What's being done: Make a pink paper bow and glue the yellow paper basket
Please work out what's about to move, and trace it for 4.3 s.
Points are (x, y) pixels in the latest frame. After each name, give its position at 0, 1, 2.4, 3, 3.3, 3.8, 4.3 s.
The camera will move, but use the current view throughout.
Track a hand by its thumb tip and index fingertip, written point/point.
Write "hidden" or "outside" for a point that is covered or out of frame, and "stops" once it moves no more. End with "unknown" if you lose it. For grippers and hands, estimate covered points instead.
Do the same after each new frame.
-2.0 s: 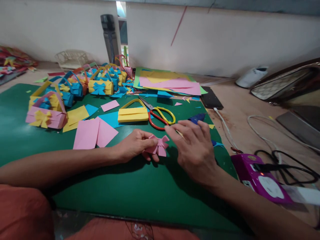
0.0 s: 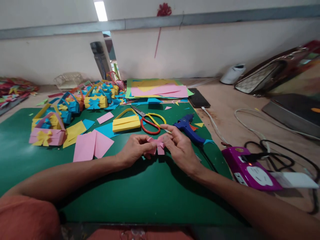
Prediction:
pink paper bow: (158, 145) (155, 148) (147, 141) (148, 142) (147, 142) (153, 140) (154, 143)
left hand: (160, 143)/(155, 149) (158, 143)/(150, 147) (153, 141)/(146, 144) (153, 144)/(144, 144) (152, 143)/(144, 144) (155, 140)/(148, 148) (154, 138)/(148, 142)
right hand: (161, 137)/(158, 127) (160, 135)/(158, 127) (160, 139)/(160, 128) (157, 149)/(158, 154) (157, 138)/(158, 147) (154, 143)/(156, 146) (152, 145)/(159, 150)

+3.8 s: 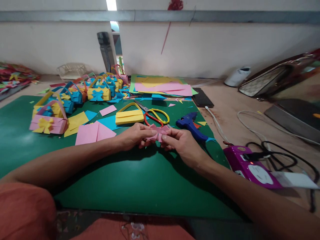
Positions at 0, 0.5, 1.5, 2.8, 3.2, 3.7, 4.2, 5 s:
pink paper bow: (158, 133) (160, 135) (157, 142) (159, 141) (159, 148) stops
left hand: (160, 133)/(152, 141) (159, 131)/(151, 136) (156, 135)/(152, 138) (156, 126)/(153, 135) (121, 98)/(110, 108) (155, 131)/(150, 140) (152, 137)/(162, 138) (151, 138)/(166, 136)
right hand: (158, 136)/(160, 140) (156, 138)/(162, 144) (158, 135)/(164, 143) (161, 134)/(163, 144) (162, 132)/(159, 131) (156, 141)/(152, 144) (157, 140)/(152, 143) (162, 139)/(158, 147)

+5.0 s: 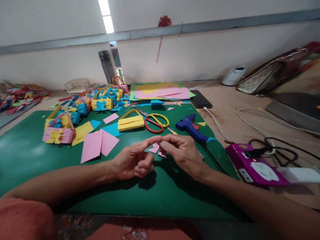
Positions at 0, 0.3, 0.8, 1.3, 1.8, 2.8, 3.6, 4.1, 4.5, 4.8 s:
yellow paper basket: (131, 123) (131, 123) (131, 123) (131, 123) (131, 123) (140, 121) (150, 137) (162, 152) (157, 177) (157, 176)
blue hot glue gun: (189, 125) (189, 125) (189, 125) (189, 125) (190, 113) (193, 114) (180, 118) (183, 118) (186, 121) (182, 122)
left hand: (150, 141)/(164, 138) (149, 141)/(161, 140) (151, 142)/(147, 152) (125, 110)/(124, 118) (124, 115)/(121, 119) (133, 110)/(132, 108) (144, 116)/(140, 108) (147, 121)/(147, 120) (150, 140)/(150, 137) (134, 165)/(131, 163)
right hand: (161, 141)/(158, 150) (161, 143)/(158, 150) (160, 145)/(160, 153) (195, 121)/(199, 115) (202, 121)/(197, 109) (172, 122)/(179, 126) (163, 130)/(169, 123) (166, 127)/(170, 125) (166, 130)/(172, 128) (165, 132)/(174, 135)

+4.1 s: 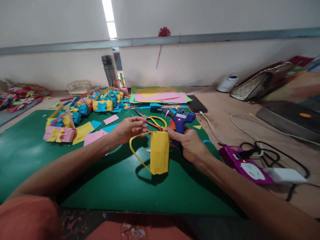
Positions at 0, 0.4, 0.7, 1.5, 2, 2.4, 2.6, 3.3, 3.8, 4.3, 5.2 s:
yellow paper basket: (159, 152) (154, 175) (155, 175) (160, 158) (165, 136) (161, 135) (160, 130) (157, 132) (160, 144) (164, 163) (182, 178)
blue hot glue gun: (179, 119) (181, 123) (177, 123) (183, 123) (209, 116) (205, 114) (202, 113) (189, 115) (182, 119) (188, 119) (171, 125)
left hand: (146, 122)/(146, 121) (149, 140)/(148, 137) (133, 164)/(130, 162) (171, 132)/(163, 137) (150, 118)/(149, 124) (154, 123)/(159, 131) (151, 120)/(152, 122) (152, 120)/(154, 119) (155, 129)/(161, 130) (166, 142)/(169, 144) (171, 152)/(172, 151)
right hand: (164, 128)/(168, 127) (164, 131)/(169, 130) (163, 133)/(170, 136) (166, 140)/(169, 129) (179, 123)/(183, 116) (176, 125)/(182, 119) (176, 123)/(183, 119) (171, 124)/(179, 119) (167, 130)/(172, 126) (168, 131)/(170, 129) (159, 139)/(163, 133)

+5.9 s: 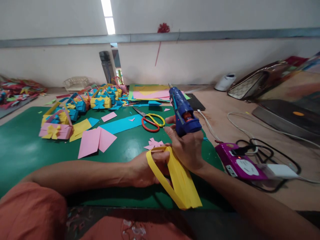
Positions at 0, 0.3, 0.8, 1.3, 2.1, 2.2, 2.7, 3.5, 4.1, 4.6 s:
yellow paper basket: (183, 180) (165, 159) (138, 127) (134, 129) (135, 134) stops
blue hot glue gun: (183, 112) (183, 111) (177, 127) (160, 138) (153, 144) (153, 145) (154, 144) (153, 144) stops
left hand: (175, 151)/(179, 152) (162, 134)/(171, 139) (139, 111)/(150, 119) (139, 114)/(148, 126) (142, 120)/(152, 132) (141, 121)/(152, 133) (142, 120)/(153, 132) (139, 120)/(151, 133) stops
right hand: (167, 125)/(168, 123) (167, 125)/(173, 114) (165, 138)/(166, 134) (157, 148)/(155, 132) (155, 155)/(150, 138) stops

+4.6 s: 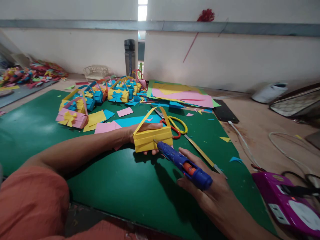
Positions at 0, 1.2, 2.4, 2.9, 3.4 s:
blue hot glue gun: (183, 165) (274, 124) (212, 136) (217, 139) (217, 139)
left hand: (162, 124)/(174, 143) (161, 123)/(171, 142) (161, 125)/(172, 141) (158, 119)/(170, 134) (158, 121)/(170, 136)
right hand: (179, 172)/(175, 146) (241, 128)/(257, 107) (214, 145)/(216, 137) (192, 154)/(191, 152) (176, 160)/(183, 160)

